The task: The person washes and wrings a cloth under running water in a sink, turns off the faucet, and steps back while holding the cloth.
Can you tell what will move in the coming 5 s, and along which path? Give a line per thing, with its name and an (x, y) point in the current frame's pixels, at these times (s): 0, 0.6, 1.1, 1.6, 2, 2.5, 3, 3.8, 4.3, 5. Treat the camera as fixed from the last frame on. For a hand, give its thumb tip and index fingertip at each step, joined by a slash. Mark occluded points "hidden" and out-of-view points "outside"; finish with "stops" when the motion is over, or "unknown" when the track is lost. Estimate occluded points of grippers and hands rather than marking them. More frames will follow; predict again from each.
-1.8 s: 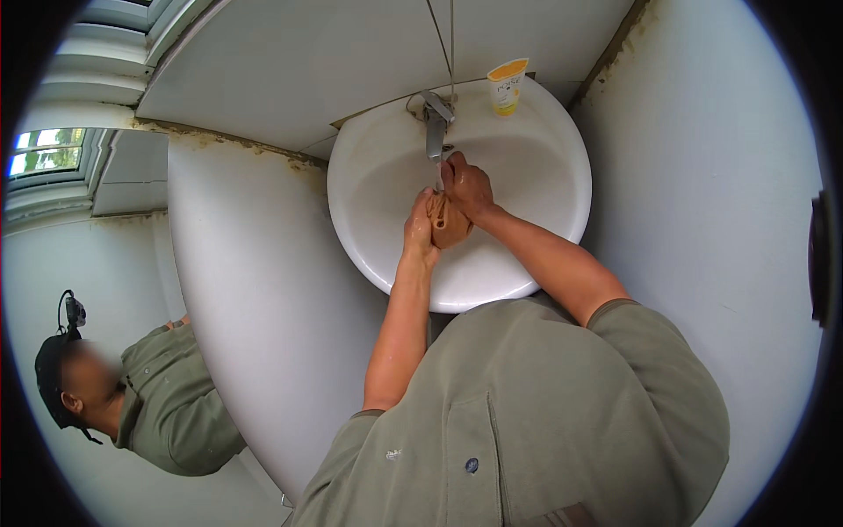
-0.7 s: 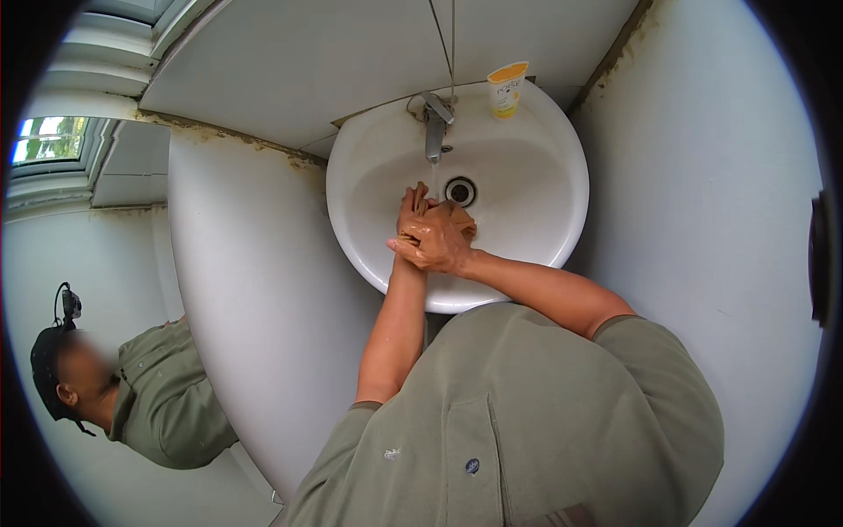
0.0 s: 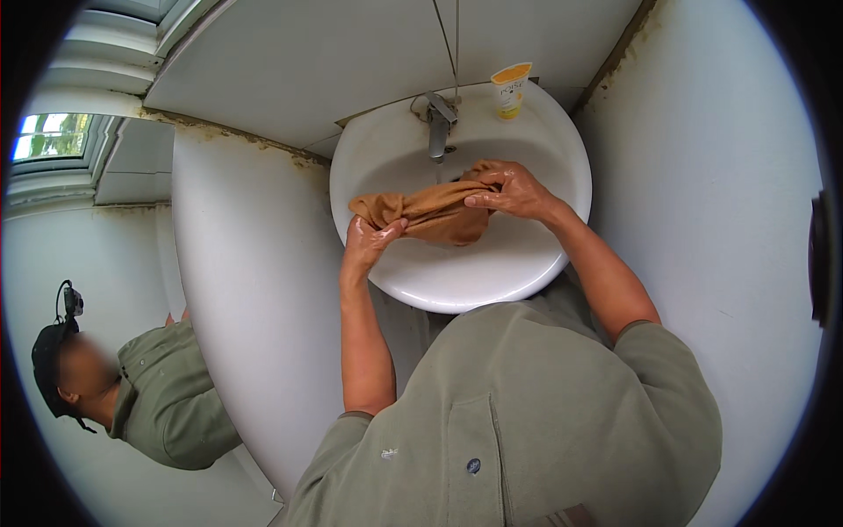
brown cloth: (432, 213) (462, 233) (464, 233) (433, 220) (454, 248) (467, 228) (444, 241) (420, 199) (420, 235) (437, 201)
left hand: (406, 223)/(395, 208) (416, 187)/(439, 186) (422, 192)/(438, 191) (373, 188)/(379, 187) (429, 194)/(433, 194) (424, 208)/(458, 208) (430, 196)/(444, 200) (375, 187)/(377, 186) (411, 201)/(431, 201) (424, 203)/(433, 200)
right hand: (469, 208)/(475, 195) (397, 274)/(402, 263) (395, 245)/(412, 242) (445, 188)/(461, 185) (426, 223)/(426, 208) (410, 274)/(409, 267) (428, 209)/(434, 203) (452, 238)/(456, 201) (424, 232)/(426, 223) (410, 229)/(423, 224)

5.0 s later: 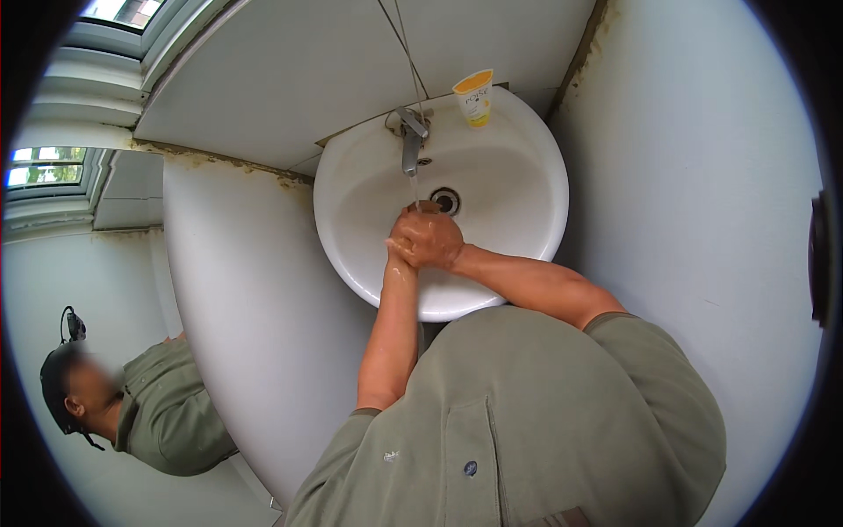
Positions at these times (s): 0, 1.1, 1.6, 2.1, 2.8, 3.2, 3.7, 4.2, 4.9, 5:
brown cloth: (424, 211) (414, 227) (407, 246) (412, 235) (415, 231) (419, 226) (392, 223) (419, 231) (453, 218) (425, 236)
left hand: (412, 213)/(421, 210) (396, 205)/(421, 206) (407, 202)/(423, 205) (387, 208)/(401, 205) (385, 217)/(387, 206) (388, 219)/(388, 201) (347, 224)/(349, 211) (400, 193)/(408, 190) (400, 187)/(421, 189) (410, 184)/(432, 189)
right hand: (397, 239)/(409, 233) (397, 285)/(369, 275) (408, 250)/(411, 240) (421, 223)/(426, 211) (417, 212)/(428, 210) (411, 190)/(424, 194) (434, 214)/(438, 192) (409, 237)/(413, 229) (389, 227)/(396, 214) (407, 192)/(415, 188)

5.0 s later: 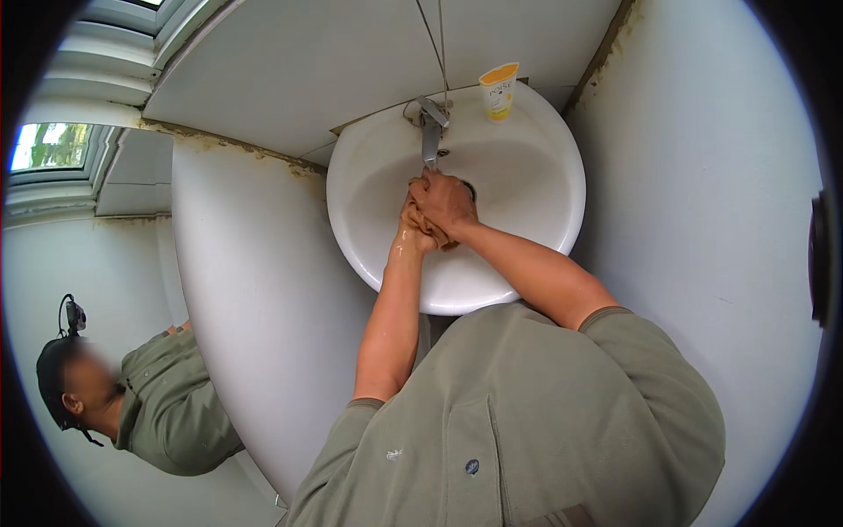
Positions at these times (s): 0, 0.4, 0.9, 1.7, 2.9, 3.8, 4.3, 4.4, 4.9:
brown cloth: (433, 231) (442, 214) (442, 224) (437, 244) (423, 203) (423, 217) (417, 227) (422, 223) (428, 198)
left hand: (417, 178)/(440, 183) (402, 229)/(399, 229) (416, 200)/(407, 190) (429, 206)/(441, 204) (392, 212)/(408, 219) (409, 206)/(417, 205) (406, 223)/(403, 224) (407, 225)/(399, 225) (408, 192)/(433, 189)
right hand: (415, 186)/(422, 182) (468, 162)/(479, 166) (441, 194)/(439, 191) (423, 221)/(432, 217) (436, 205)/(431, 190) (400, 257)/(401, 245) (434, 193)/(431, 193) (431, 205)/(429, 205) (398, 272)/(405, 263)

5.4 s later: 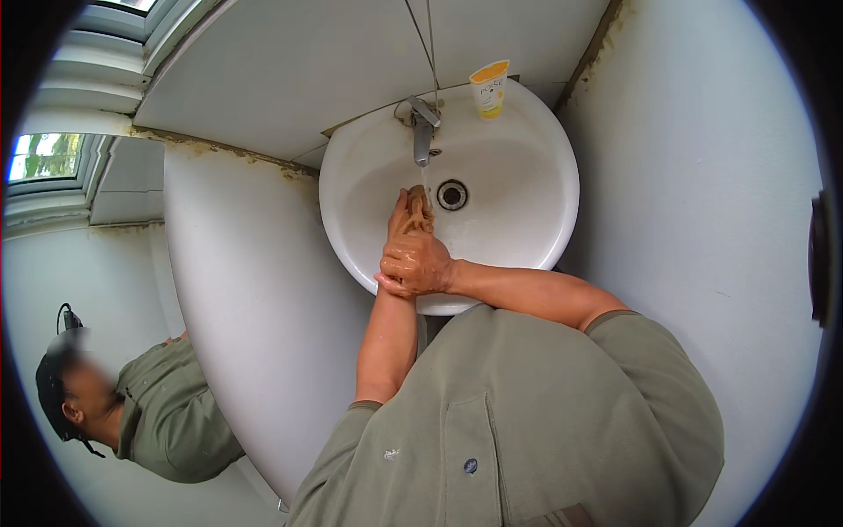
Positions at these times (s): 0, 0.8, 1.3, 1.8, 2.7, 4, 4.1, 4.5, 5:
brown cloth: (416, 215) (442, 223) (443, 222) (427, 215) (416, 224) (429, 204) (435, 212) (408, 197) (427, 227)
left hand: (406, 196)/(422, 194) (422, 187)/(448, 197) (467, 228)/(462, 232) (450, 227)/(437, 228) (418, 227)/(406, 219) (403, 193)/(414, 197) (424, 191)/(428, 202) (482, 231)/(458, 243) (394, 213)/(403, 234)
right hand: (390, 254)/(401, 249) (426, 187)/(426, 183) (421, 179)/(417, 191) (423, 177)/(425, 184) (422, 177)/(419, 187) (444, 165)/(428, 181) (443, 166)/(426, 184) (403, 184)/(407, 199) (415, 196)/(432, 193)

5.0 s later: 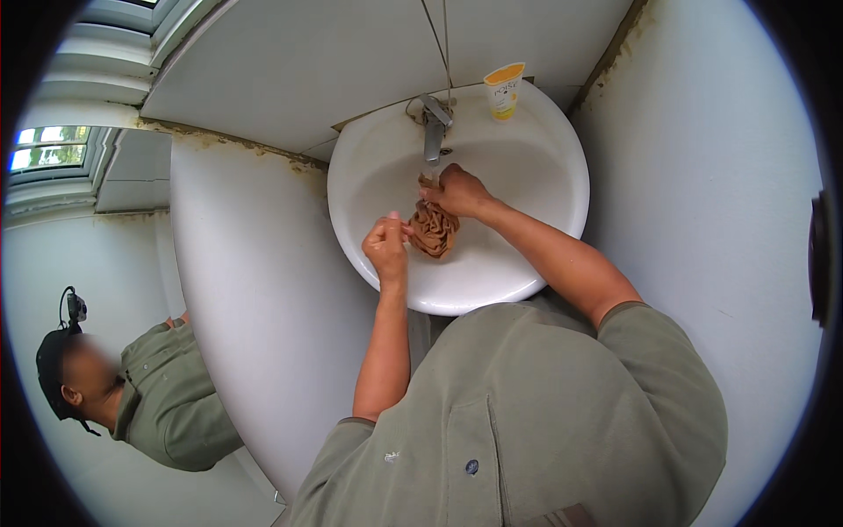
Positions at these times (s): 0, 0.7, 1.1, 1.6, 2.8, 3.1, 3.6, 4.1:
brown cloth: (432, 227) (446, 196) (429, 218) (453, 217) (456, 226) (450, 219) (410, 213) (435, 216)
left hand: (398, 212)/(407, 233) (425, 204)/(443, 200) (407, 216)/(406, 213) (450, 239)/(440, 226) (445, 174)/(458, 177) (442, 185)/(455, 189) (348, 194)/(353, 196) (405, 192)/(398, 183)
right hand: (421, 195)/(439, 193) (404, 226)/(419, 222) (448, 190)/(452, 199) (470, 192)/(457, 189) (441, 176)/(449, 184) (439, 171)/(448, 178) (463, 198)/(466, 186) (432, 190)/(435, 189)

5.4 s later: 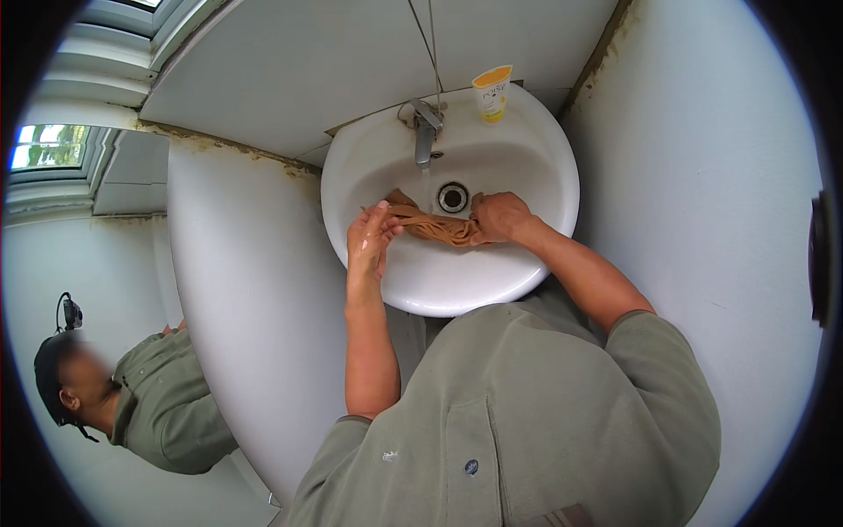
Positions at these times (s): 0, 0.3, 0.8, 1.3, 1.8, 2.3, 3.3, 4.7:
brown cloth: (433, 225) (416, 209) (426, 224) (421, 239) (445, 220) (438, 210) (422, 227) (433, 234)
left hand: (385, 202)/(390, 207) (358, 201)/(341, 196) (411, 202)/(436, 205) (418, 204)/(431, 199) (425, 191)/(441, 192) (418, 191)/(410, 201) (441, 244)/(434, 247) (420, 220)/(449, 229)
right hand: (471, 243)/(484, 214) (460, 214)/(459, 199) (406, 256)/(409, 251) (415, 221)/(425, 212) (445, 169)/(444, 179) (424, 182)/(417, 185) (409, 203)/(422, 197) (437, 186)/(412, 196)

